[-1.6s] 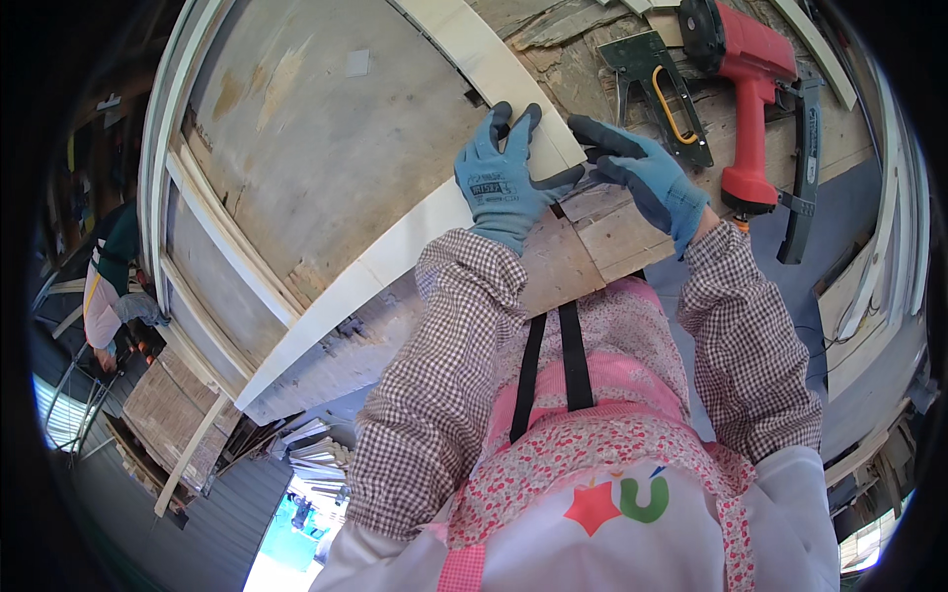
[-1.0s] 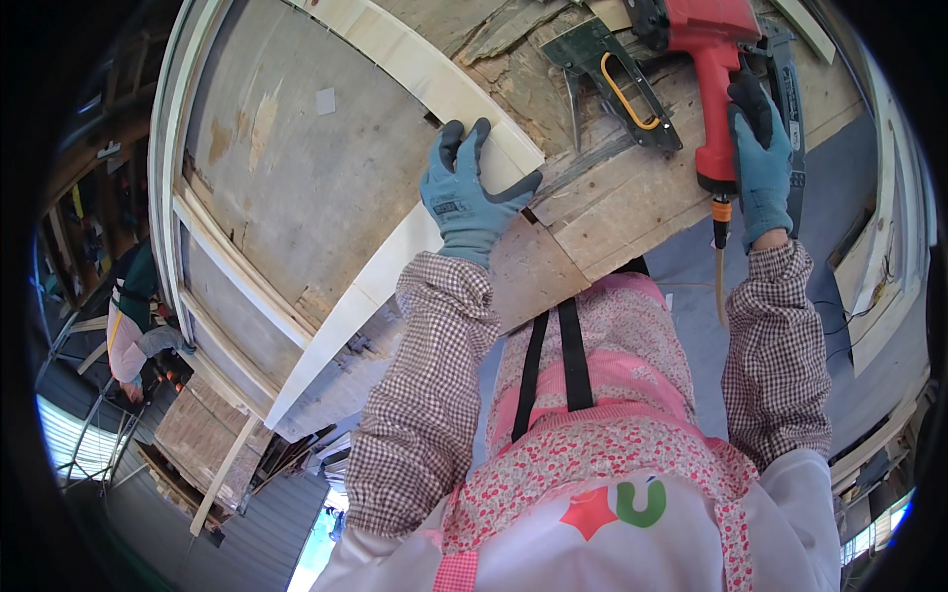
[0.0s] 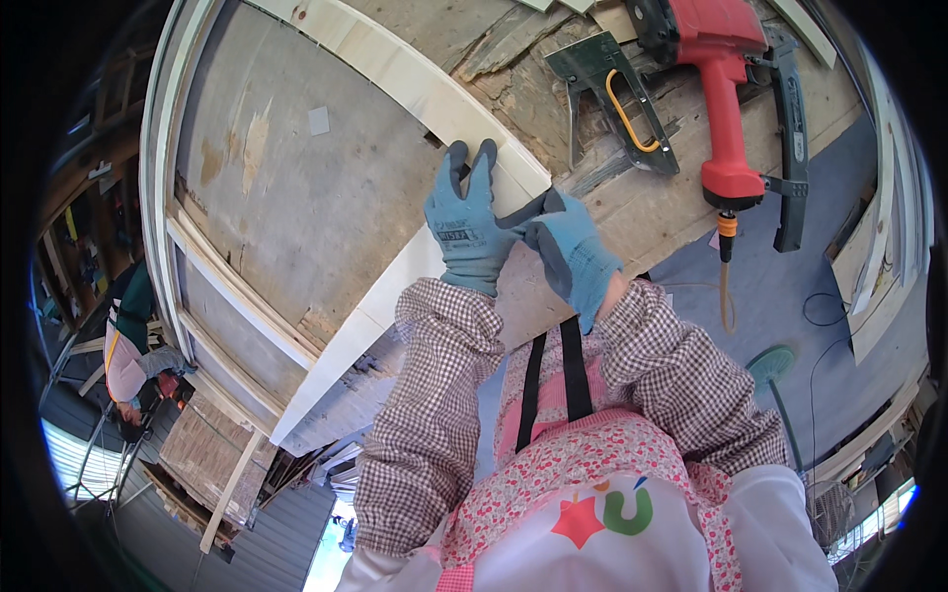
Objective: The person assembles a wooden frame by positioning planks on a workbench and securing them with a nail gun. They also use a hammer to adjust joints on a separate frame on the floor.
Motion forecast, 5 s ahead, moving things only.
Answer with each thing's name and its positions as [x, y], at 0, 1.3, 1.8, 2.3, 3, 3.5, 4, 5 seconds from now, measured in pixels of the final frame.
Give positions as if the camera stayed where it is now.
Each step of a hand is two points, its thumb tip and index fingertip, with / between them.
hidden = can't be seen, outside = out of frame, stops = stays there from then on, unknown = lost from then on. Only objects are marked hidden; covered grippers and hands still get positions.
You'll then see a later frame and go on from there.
red pneumatic nail gun: [721, 71] [718, 52] [847, 183] [644, 179] [638, 193] [638, 235] [618, 237] [602, 274]
left hand: [535, 198]/[490, 144] [547, 191]/[496, 138] [555, 192]/[500, 135] [556, 187]/[504, 133] [550, 182]/[505, 132] [544, 184]/[512, 126] [558, 184]/[497, 129] [549, 187]/[465, 131]
right hand: [525, 220]/[519, 197] [703, 88]/[765, 61] [835, 207]/[828, 207] [692, 221]/[694, 225] [695, 238]/[710, 261] [690, 281]/[702, 301] [665, 272]/[672, 280] [652, 309]/[658, 334]

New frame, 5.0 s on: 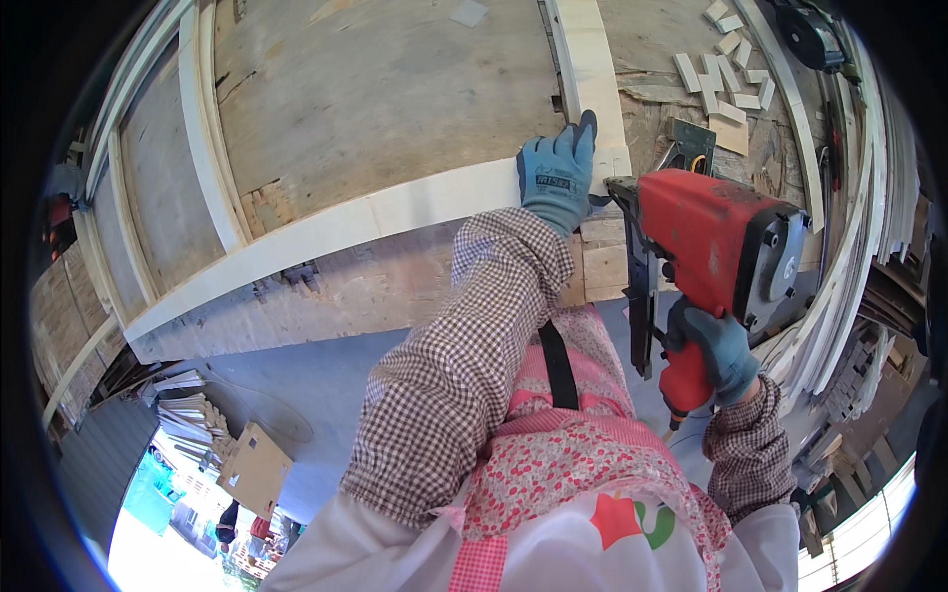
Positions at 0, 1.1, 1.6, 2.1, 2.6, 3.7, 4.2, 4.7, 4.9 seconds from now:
red pneumatic nail gun: [704, 269] [715, 273] [395, 316] [186, 376] [117, 334] [121, 276] stops
long wooden plank: [338, 226] [338, 226] [338, 226] [338, 226] [338, 226] [111, 351] stops
left hand: [596, 197]/[580, 116] [571, 207]/[547, 123] [289, 382]/[270, 371] [231, 427]/[228, 422] [211, 412]/[208, 409] [145, 333]/[140, 321] stops
right hand: [688, 313]/[682, 333] [707, 287]/[707, 288] [404, 295]/[412, 289] [201, 371]/[201, 362] [125, 327]/[124, 320] [136, 315]/[142, 311] [138, 334]/[137, 315] stops

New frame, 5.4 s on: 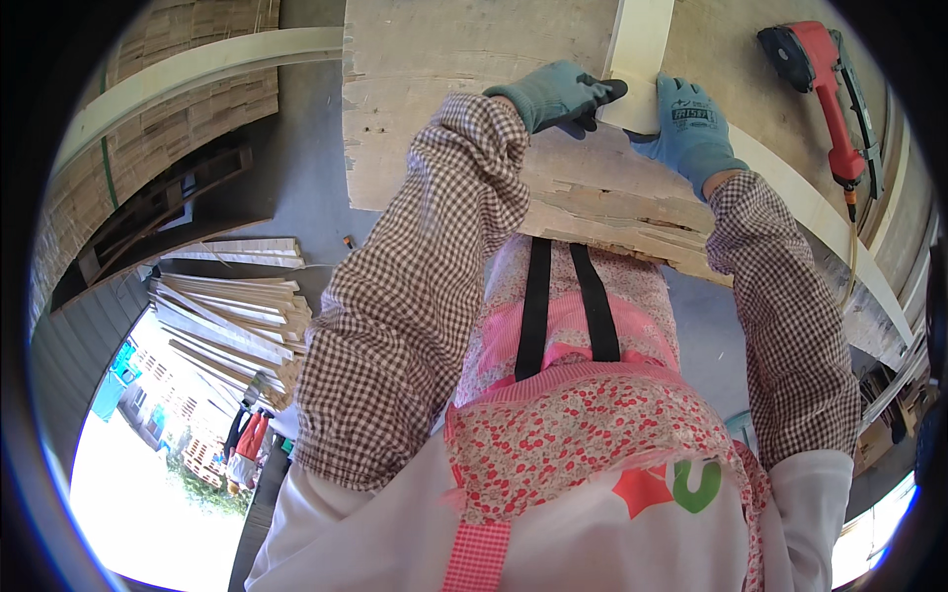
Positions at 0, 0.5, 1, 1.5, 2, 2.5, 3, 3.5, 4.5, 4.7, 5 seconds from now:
red pneumatic nail gun: [822, 86] [822, 86] [822, 86] [815, 67] [885, 182] [767, 195] [744, 202] [719, 242] [774, 394] [789, 386] [820, 377]
long wooden plank: [850, 255] [852, 246] [882, 287] stops
left hand: [612, 93]/[599, 106] [606, 103]/[584, 113] [604, 102]/[588, 111] [606, 98]/[580, 100] [613, 102]/[591, 108] [611, 103]/[595, 112] [619, 79]/[593, 102] [592, 70]/[572, 98] [831, 251]/[862, 212] stops
right hand: [635, 123]/[662, 82] [630, 131]/[655, 86] [639, 123]/[657, 74] [803, 77]/[832, 64] [894, 211]/[879, 216] [760, 217]/[752, 243] [727, 245]/[722, 255] [700, 289]/[702, 257] [767, 405]/[765, 399] [783, 396]/[775, 398] [816, 388]/[820, 378]

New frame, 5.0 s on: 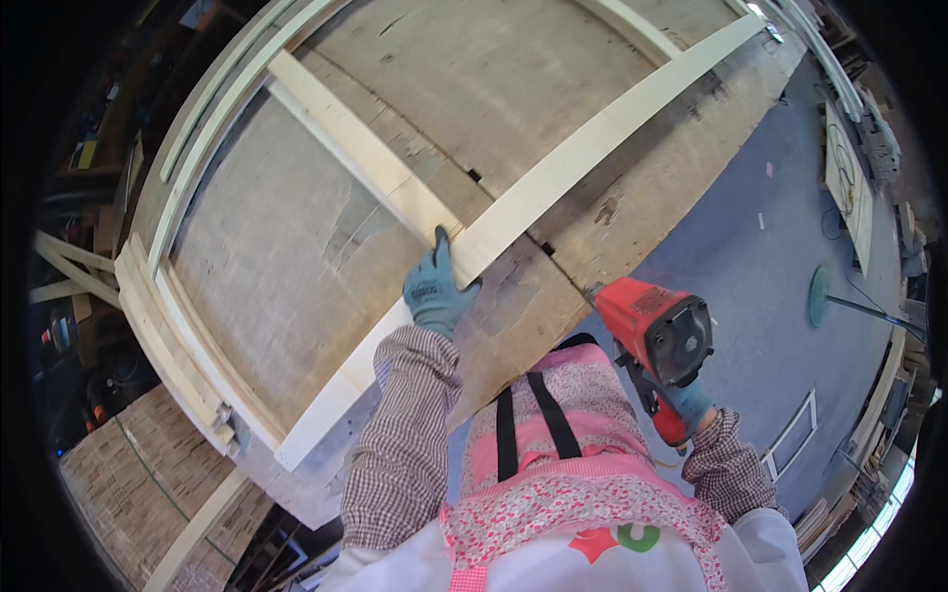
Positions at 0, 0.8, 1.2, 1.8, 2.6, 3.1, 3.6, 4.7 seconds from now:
red pneumatic nail gun: [655, 343] [783, 268] [786, 172] [774, 101] [771, 92] [766, 87] [759, 83] [754, 80]
short wooden cross plank: [630, 22] [630, 22] [630, 22] outside outside outside [629, 3] [618, 28]
left hand: [477, 283]/[436, 229] [613, 188]/[591, 143] [624, 112]/[616, 73] [631, 76]/[652, 60] [622, 65]/[642, 56] [626, 63]/[645, 62] [665, 96]/[641, 48] [660, 58]/[612, 66]
right hand: [647, 372]/[646, 352] [777, 282]/[776, 271] [783, 188]/[780, 182] [774, 112]/[774, 115] [773, 106]/[777, 113] [773, 102]/[776, 111] [772, 102]/[767, 106] [769, 99]/[758, 95]

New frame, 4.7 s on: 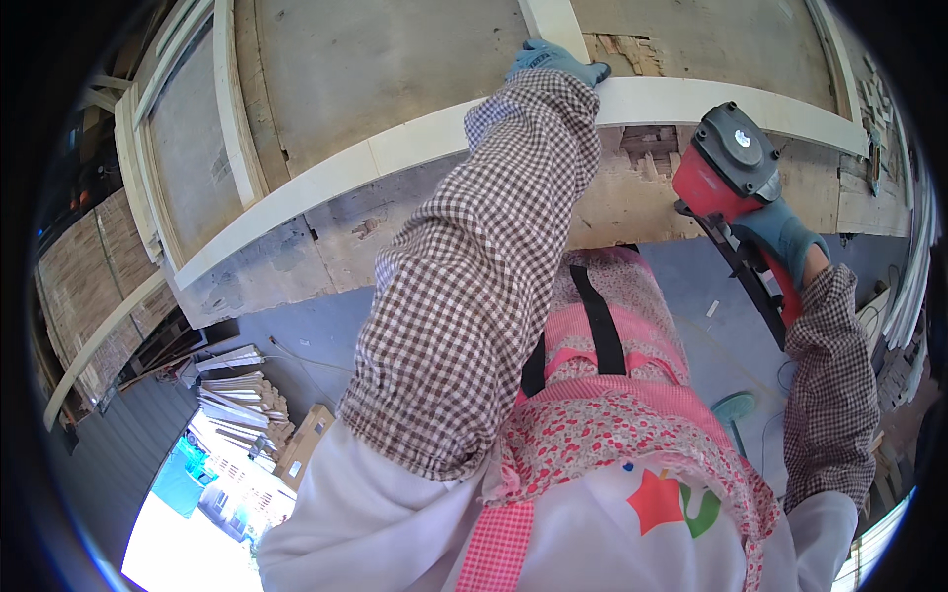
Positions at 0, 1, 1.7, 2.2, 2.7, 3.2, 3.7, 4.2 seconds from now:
red pneumatic nail gun: [730, 185] [742, 159] [730, 174] [733, 171] [737, 183] [685, 127] [657, 96] [691, 114]
long wooden plank: [393, 148] [393, 148] [393, 148] [393, 148] [368, 163] [371, 158] [397, 151] [373, 160]
short wooden cross plank: [548, 12] [538, 27] [534, 37] [533, 32] outside stops
left hand: [605, 72]/[533, 56] [580, 61]/[538, 58] [567, 52]/[532, 53] [569, 55]/[535, 53] [515, 140]/[507, 87] [519, 140]/[512, 90] [519, 130]/[517, 88] [512, 105]/[509, 82]
right hand: [732, 226]/[732, 206] [732, 187]/[732, 191] [715, 186]/[714, 194] [714, 187]/[715, 183] [722, 201]/[722, 206] [679, 149]/[685, 169] [650, 128]/[644, 109] [685, 142]/[685, 143]

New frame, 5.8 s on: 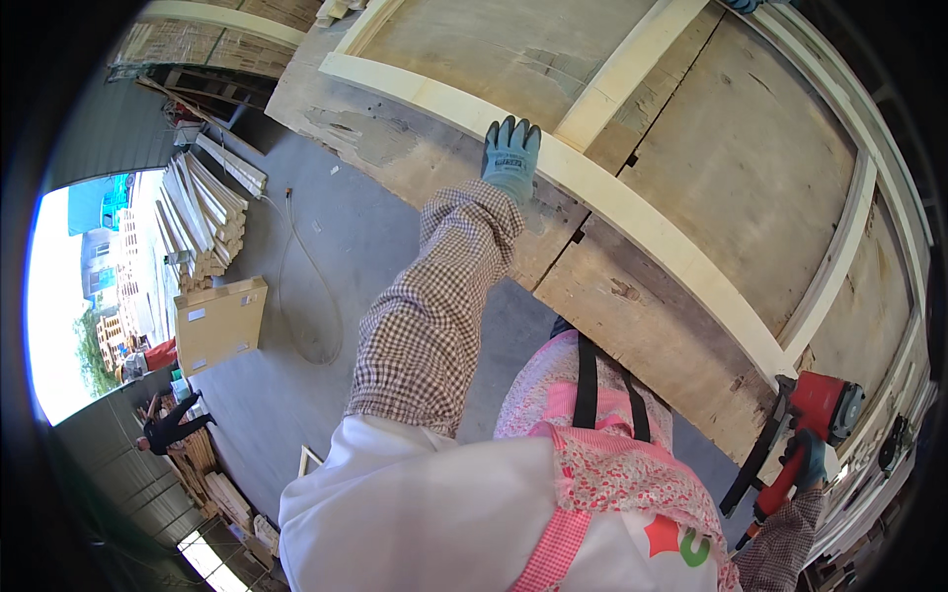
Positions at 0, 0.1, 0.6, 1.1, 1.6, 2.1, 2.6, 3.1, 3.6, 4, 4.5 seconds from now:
red pneumatic nail gun: [803, 429] [802, 435] [771, 444] [695, 420] [677, 351] [677, 330] [681, 333] [680, 336] [684, 331] [687, 329] [678, 337]
long wooden plank: [667, 241] [671, 246] [661, 261] [667, 261] [673, 256] [661, 247] [657, 242] [655, 238] [654, 232] [653, 231] [657, 238]
left hand: [535, 182]/[538, 130] [541, 177]/[542, 127] [531, 186]/[541, 144] [537, 189]/[549, 145] [548, 187]/[559, 149] [545, 188]/[555, 148] [541, 186]/[554, 147] [532, 181]/[563, 128] [537, 182]/[572, 126] [540, 179]/[574, 127] [542, 177]/[570, 140]
right hand: [804, 429]/[797, 436] [802, 436]/[795, 439] [764, 446]/[759, 445] [675, 415]/[681, 414] [658, 360]/[661, 359] [656, 332]/[669, 332] [660, 336]/[668, 338] [664, 345]/[662, 351] [667, 338]/[664, 349] [669, 336]/[666, 345] [662, 342]/[660, 344]

